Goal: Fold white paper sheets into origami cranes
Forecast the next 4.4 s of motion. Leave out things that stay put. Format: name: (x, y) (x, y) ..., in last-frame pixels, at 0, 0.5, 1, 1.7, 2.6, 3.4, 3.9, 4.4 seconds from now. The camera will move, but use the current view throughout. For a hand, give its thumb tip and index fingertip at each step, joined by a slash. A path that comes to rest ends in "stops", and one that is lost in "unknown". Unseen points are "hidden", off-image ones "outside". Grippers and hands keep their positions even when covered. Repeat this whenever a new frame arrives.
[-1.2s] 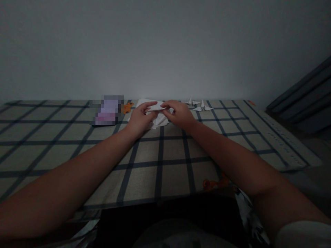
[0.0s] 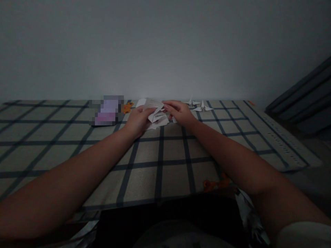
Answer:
left hand: (157, 109)/(158, 108) (159, 112)/(158, 109) (158, 112)/(160, 110) (163, 117)/(162, 106) (163, 117)/(160, 103) (164, 119)/(161, 104) stops
right hand: (164, 107)/(160, 106) (161, 112)/(157, 109) (161, 112)/(160, 109) (161, 114)/(163, 111) (161, 114)/(161, 109) stops

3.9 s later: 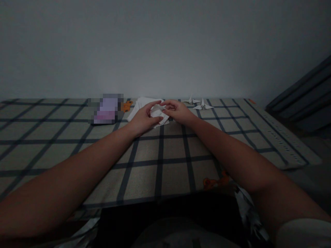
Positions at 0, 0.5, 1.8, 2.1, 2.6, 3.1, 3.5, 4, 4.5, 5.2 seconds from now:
partly folded white origami paper: (160, 113) (159, 113) (160, 112) (160, 111) (160, 112) (159, 113) (158, 116) (158, 117) (158, 118) (157, 120)
left hand: (164, 119)/(162, 102) (163, 118)/(161, 101) (163, 118)/(160, 103) (164, 118)/(162, 104) (163, 117)/(161, 103) (162, 115)/(160, 101) (162, 112)/(161, 110) (160, 110)/(160, 113) (160, 107)/(158, 114) (159, 107)/(157, 112)
right hand: (162, 112)/(160, 106) (162, 112)/(160, 106) (162, 106)/(163, 102) (162, 106)/(163, 101) (162, 106)/(162, 102) (160, 110)/(161, 107) (158, 114)/(160, 112) (159, 114)/(159, 114) (159, 113)/(161, 115) (157, 118)/(160, 118)

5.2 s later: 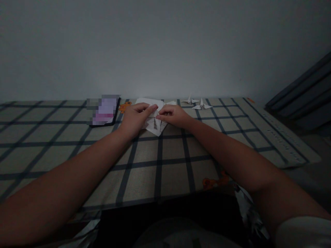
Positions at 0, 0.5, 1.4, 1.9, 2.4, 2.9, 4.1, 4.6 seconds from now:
partly folded white origami paper: (156, 121) (155, 121) (158, 114) (157, 109) (159, 111) stops
left hand: (157, 107)/(156, 113) (155, 106)/(154, 109) (159, 113)/(160, 108) (151, 101)/(157, 105) (159, 109)/(161, 109) (154, 105)/(158, 108) (158, 109)/(157, 110) (158, 108)/(156, 109)
right hand: (156, 118)/(159, 119) (156, 119)/(159, 120) (159, 109)/(160, 111) (160, 106)/(162, 109) (159, 107)/(162, 110) (159, 106)/(162, 108) (158, 108)/(162, 112) (158, 108)/(159, 107)

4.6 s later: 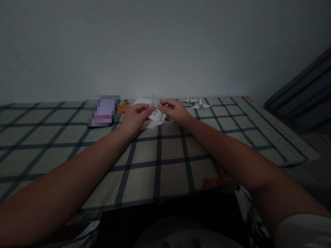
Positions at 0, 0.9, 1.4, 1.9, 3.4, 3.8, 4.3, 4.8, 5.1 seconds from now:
left hand: (156, 108)/(155, 109) (158, 110)/(156, 112) (160, 113)/(157, 116) (157, 110)/(157, 114) (154, 107)/(156, 109) (158, 111)/(156, 112) (157, 111)/(156, 108) (157, 110)/(154, 110) (157, 111)/(153, 110)

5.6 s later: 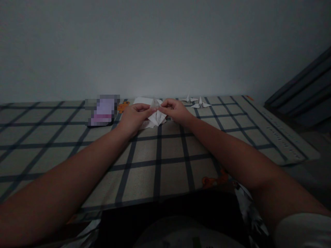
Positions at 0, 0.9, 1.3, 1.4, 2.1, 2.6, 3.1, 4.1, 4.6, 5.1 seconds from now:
partly folded white origami paper: (157, 114) (158, 113) (158, 114) (158, 114) (157, 117) (157, 118) (157, 119) (153, 122) stops
right hand: (156, 109)/(162, 109) (156, 110)/(161, 110) (157, 111)/(161, 111) (157, 111)/(161, 111) (155, 114)/(159, 115) (154, 115)/(162, 117) (156, 111)/(159, 115) (154, 115)/(158, 118) stops

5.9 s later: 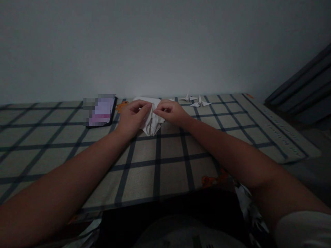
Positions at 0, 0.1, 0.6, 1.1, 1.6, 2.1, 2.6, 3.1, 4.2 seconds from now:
partly folded white origami paper: (152, 120) (152, 120) (152, 121) (152, 121) (154, 116) (157, 110) stops
left hand: (150, 105)/(151, 108) (151, 106)/(152, 108) (153, 107)/(153, 108) (153, 107)/(152, 108) (151, 105)/(152, 103) (155, 108)/(154, 103) (154, 106)/(152, 106) (154, 107)/(151, 106) (154, 108)/(150, 100)
right hand: (153, 112)/(158, 116) (153, 112)/(158, 116) (154, 113)/(158, 116) (153, 113)/(159, 117) (155, 108)/(158, 112) (157, 102)/(157, 101) (156, 105)/(157, 106) (155, 105)/(157, 105) (156, 107)/(161, 105)

